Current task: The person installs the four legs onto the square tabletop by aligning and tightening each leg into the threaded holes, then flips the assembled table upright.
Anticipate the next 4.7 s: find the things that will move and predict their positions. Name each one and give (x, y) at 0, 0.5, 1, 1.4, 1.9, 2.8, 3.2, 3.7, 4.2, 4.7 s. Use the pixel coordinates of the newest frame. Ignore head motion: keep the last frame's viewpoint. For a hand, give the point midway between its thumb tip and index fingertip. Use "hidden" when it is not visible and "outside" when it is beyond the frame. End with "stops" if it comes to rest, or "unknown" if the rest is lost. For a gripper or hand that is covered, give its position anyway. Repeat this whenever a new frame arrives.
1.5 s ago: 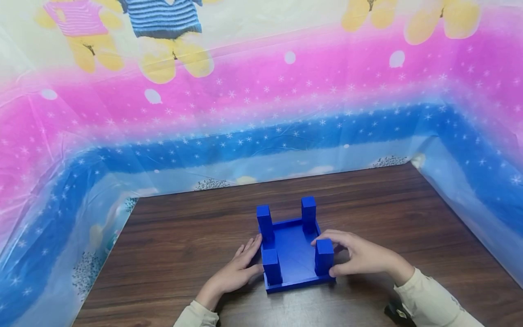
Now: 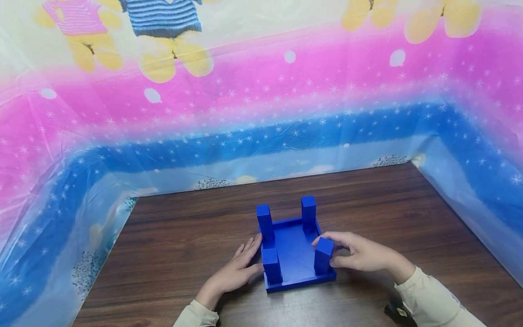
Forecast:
right hand: (312, 250) (315, 253) (313, 254) (313, 254) (310, 252) (323, 259) (323, 259) (316, 260) (328, 275) (324, 274)

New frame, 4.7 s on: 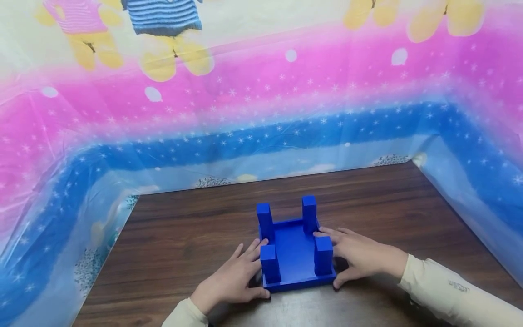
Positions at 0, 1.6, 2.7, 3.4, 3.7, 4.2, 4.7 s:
blue square tabletop with attached legs: (295, 253) (307, 267) (307, 266) (309, 253) (308, 240) (304, 229) (305, 229)
blue square table leg: (323, 255) (328, 221) (327, 219) hidden hidden hidden hidden
left hand: (258, 282) (260, 241) (269, 249) (261, 221) (261, 211) (262, 207) (269, 222)

